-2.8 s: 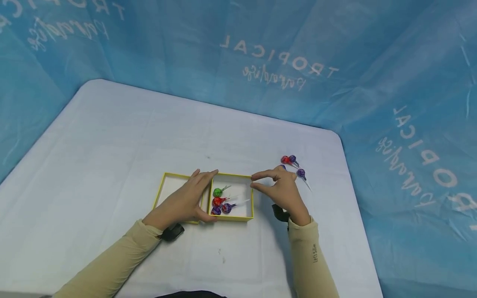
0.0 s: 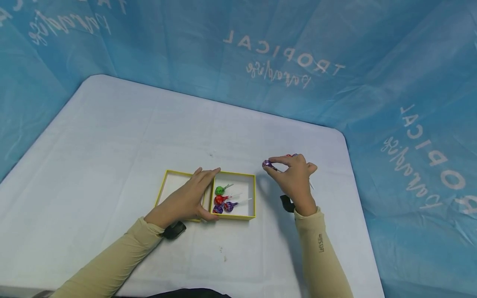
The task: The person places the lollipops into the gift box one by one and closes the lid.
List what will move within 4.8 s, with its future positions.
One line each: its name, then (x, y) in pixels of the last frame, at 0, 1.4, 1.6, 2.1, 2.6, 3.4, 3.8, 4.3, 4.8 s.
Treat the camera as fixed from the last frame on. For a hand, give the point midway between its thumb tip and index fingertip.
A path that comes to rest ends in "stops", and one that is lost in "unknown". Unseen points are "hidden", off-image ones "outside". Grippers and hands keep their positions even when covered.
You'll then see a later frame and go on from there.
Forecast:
purple lollipop: (267, 164) (229, 188) (229, 190) stops
right hand: (267, 165) (226, 190) (227, 192) (228, 195) (227, 196) (234, 189) (244, 183) (277, 165) (299, 167)

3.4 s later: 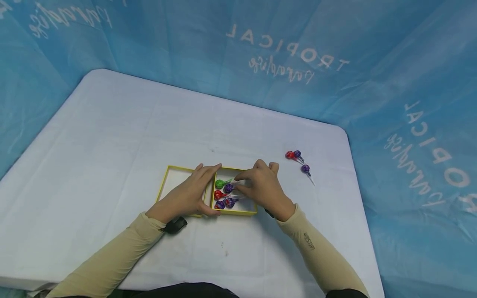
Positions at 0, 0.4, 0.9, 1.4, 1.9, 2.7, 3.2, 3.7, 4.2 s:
purple lollipop: (306, 168) (306, 168) (306, 168) (306, 168) (306, 168) (307, 168) (306, 169) (305, 167) (283, 166)
right hand: (236, 185) (246, 179) (279, 162) (301, 164) (309, 166) (308, 169) (308, 170) (306, 168) (283, 166)

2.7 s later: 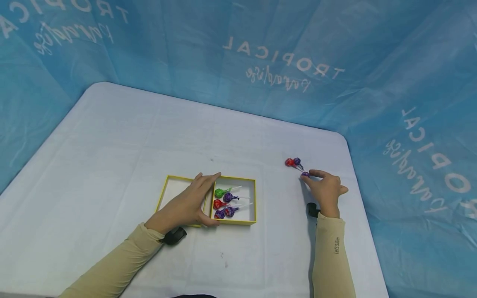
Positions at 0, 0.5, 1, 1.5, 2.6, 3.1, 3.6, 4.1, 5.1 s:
purple lollipop: (306, 175) (305, 175) (304, 174) (281, 173) (239, 196) (229, 199) stops
right hand: (307, 175) (307, 177) (305, 174) (282, 173) (238, 198) (230, 202) (228, 203) (229, 203) (255, 177)

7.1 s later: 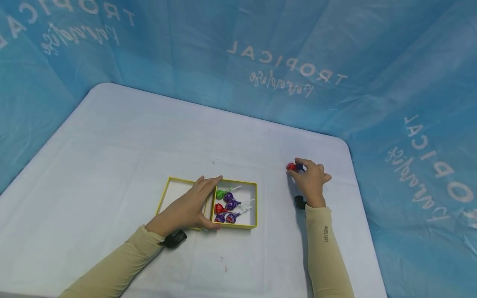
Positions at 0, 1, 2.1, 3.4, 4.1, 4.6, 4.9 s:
red lollipop: (291, 166) (290, 166) (272, 173) (239, 195) (229, 198) stops
right hand: (293, 165) (292, 166) (273, 173) (238, 197) (228, 201) stops

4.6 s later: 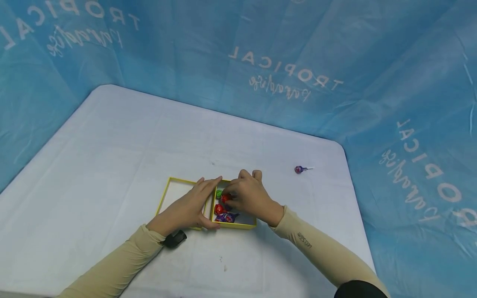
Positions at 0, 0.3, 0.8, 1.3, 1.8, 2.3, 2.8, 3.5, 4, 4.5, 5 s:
right hand: (224, 201) (225, 201) (225, 202) (227, 199) (237, 193) (268, 175) (287, 167) (300, 170) (303, 169) (302, 170) (297, 165)

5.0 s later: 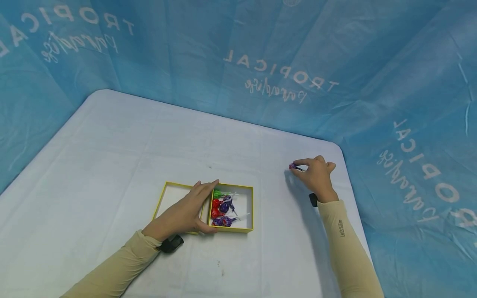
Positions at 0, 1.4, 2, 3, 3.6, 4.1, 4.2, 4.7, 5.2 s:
purple lollipop: (293, 166) (225, 200) (227, 203) (222, 207) stops
left hand: (219, 206) (219, 206) (219, 205) (218, 204) (218, 204) (218, 204) (218, 204) (190, 191) (178, 207)
right hand: (294, 167) (223, 202) (227, 205) (226, 205) (226, 216) (231, 207) (234, 198) (269, 189) (261, 193)

